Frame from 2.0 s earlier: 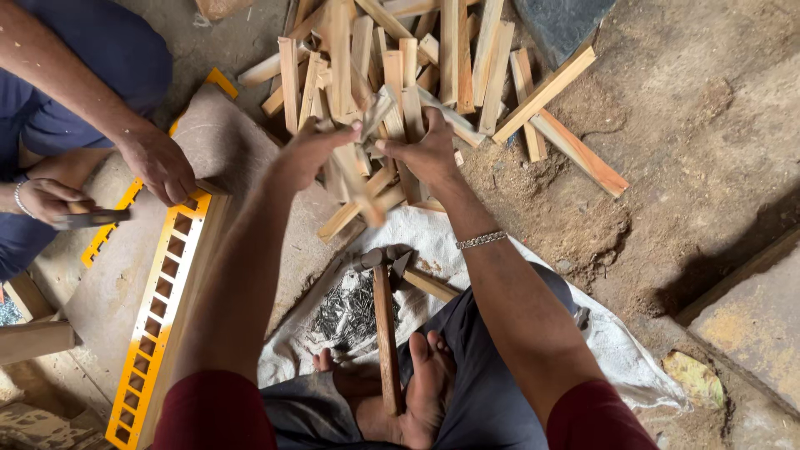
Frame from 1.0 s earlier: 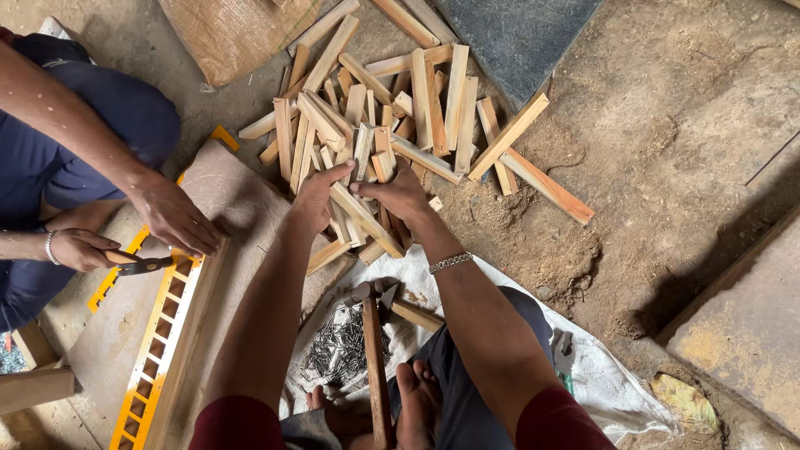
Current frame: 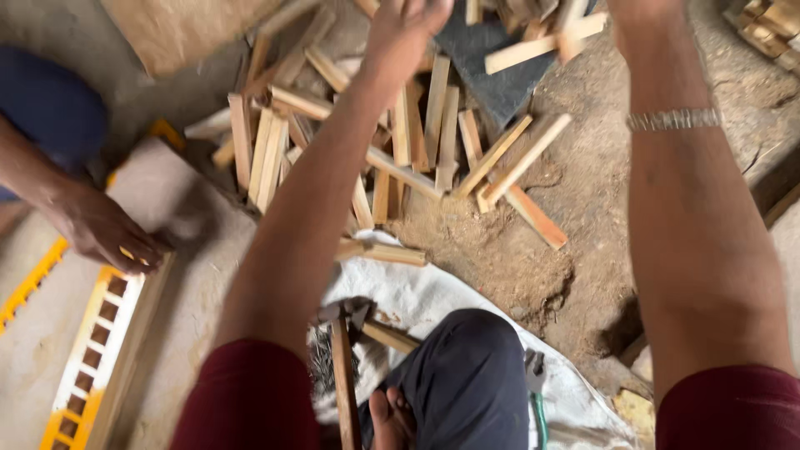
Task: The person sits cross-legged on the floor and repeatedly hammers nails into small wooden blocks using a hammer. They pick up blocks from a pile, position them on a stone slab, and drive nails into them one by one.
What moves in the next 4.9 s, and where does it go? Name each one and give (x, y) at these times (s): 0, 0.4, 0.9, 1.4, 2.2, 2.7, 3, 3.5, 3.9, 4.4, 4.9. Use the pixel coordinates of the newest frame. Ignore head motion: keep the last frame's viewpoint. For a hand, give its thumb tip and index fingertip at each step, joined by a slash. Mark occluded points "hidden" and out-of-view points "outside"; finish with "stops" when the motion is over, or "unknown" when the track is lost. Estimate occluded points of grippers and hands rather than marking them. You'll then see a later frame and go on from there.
reddish wooden block: (534, 215) (509, 193) (512, 182) (516, 209) (485, 181) (485, 218) (520, 176) hidden hidden hidden hidden
pale wooden block: (526, 159) (537, 153) (572, 182) (589, 184) (506, 170) (536, 219) (580, 168) hidden hidden hidden hidden
yellowish wooden block: (492, 156) (492, 156) (492, 156) (492, 156) (458, 181) (457, 217) (485, 187) hidden hidden hidden hidden
long tan wooden block: hidden (576, 111) (576, 111) (576, 111) (576, 111) (576, 111) (576, 111) (589, 106) (484, 86) (446, 79) hidden
small handful of wooden blocks: hidden hidden hidden hidden hidden hidden hidden hidden (450, 116) (425, 103) (425, 96)
right hand: (578, 5)/outside (524, 212)/(498, 169) (507, 190)/(512, 158) (530, 200)/(519, 187) (492, 191)/(508, 160) (504, 223)/(503, 211) (539, 172)/(548, 152) (585, 121)/(573, 85) (502, 110)/(508, 90) (426, 148)/(475, 80) (431, 146)/(455, 71)

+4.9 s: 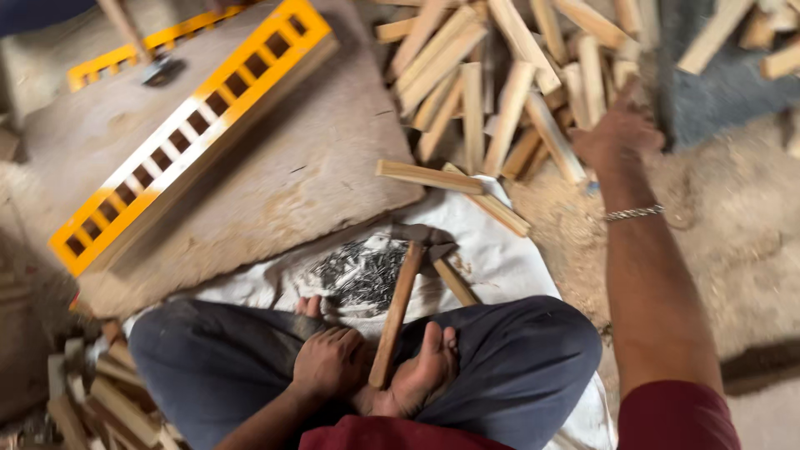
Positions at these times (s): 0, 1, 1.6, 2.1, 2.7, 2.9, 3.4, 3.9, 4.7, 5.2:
small handful of wooden blocks: (598, 85) (758, 5) hidden hidden hidden hidden hidden hidden hidden hidden
few pale and reddish wooden blocks: hidden (539, 127) (528, 118) (548, 107) (572, 108) (573, 106) (571, 151) (798, 37) hidden hidden
bunch of light wooden blocks: hidden hidden hidden hidden hidden hidden (618, 6) (618, 6) (536, 31) (566, 82)
left hand: (365, 353)/(357, 346) (371, 345)/(358, 346) (375, 337)/(361, 339) (378, 338)/(363, 339) (376, 342)/(362, 343) (376, 337)/(359, 343) (372, 341)/(359, 342) (375, 342)/(365, 341) (398, 222)/(389, 204) (397, 220)/(388, 206)
right hand: (569, 135)/(641, 77) (661, 45)/(718, 12) (512, 131)/(554, 114) (514, 141)/(584, 112) (551, 147)/(610, 110) (546, 143)/(612, 110) (568, 151)/(569, 149) (741, 26)/outside (518, 72)/(577, 12) (537, 103)/(552, 97)

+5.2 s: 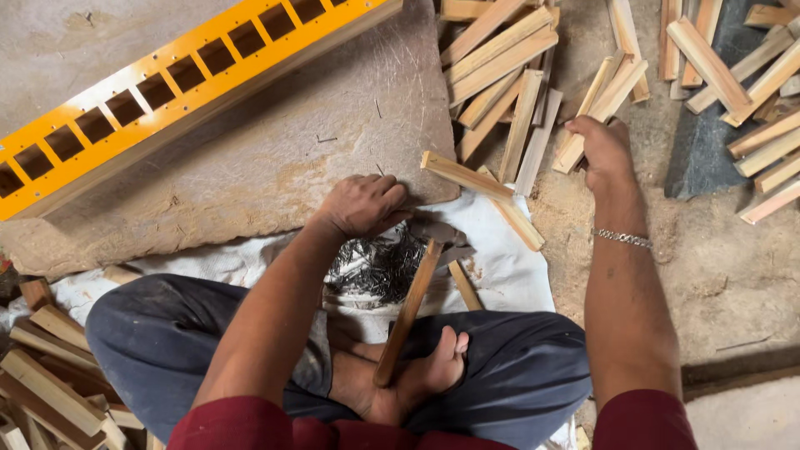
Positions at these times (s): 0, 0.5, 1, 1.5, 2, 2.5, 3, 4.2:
bunch of light wooden blocks: (600, 110) (547, 133) (544, 128) (539, 128) (556, 136) (595, 155) (575, 180) hidden
right hand: (565, 123)/(575, 119) (521, 149)/(580, 130) (525, 147)/(572, 130) (503, 149)/(568, 131) (526, 158)/(560, 140) (563, 180)/(620, 154) (556, 222)/(619, 178) unknown

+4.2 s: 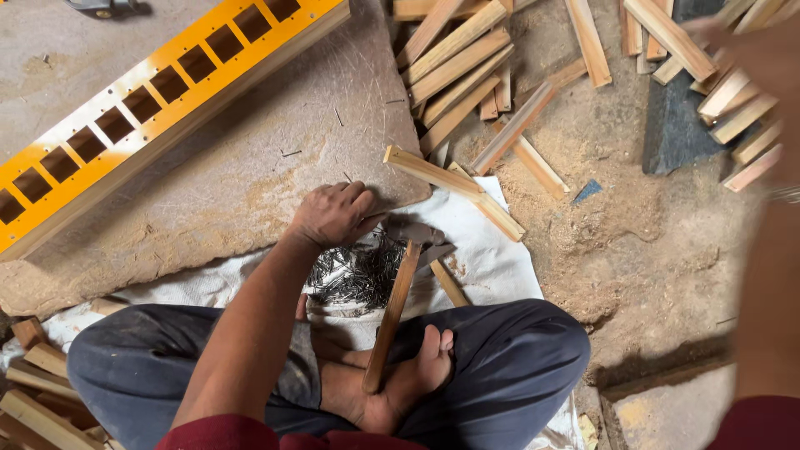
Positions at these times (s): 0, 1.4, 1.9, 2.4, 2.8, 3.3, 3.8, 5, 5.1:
bunch of orange and grey wooden blocks: (521, 140) (580, 153) (475, 95) (478, 89) (484, 86) (466, 75) (481, 82) hidden hidden

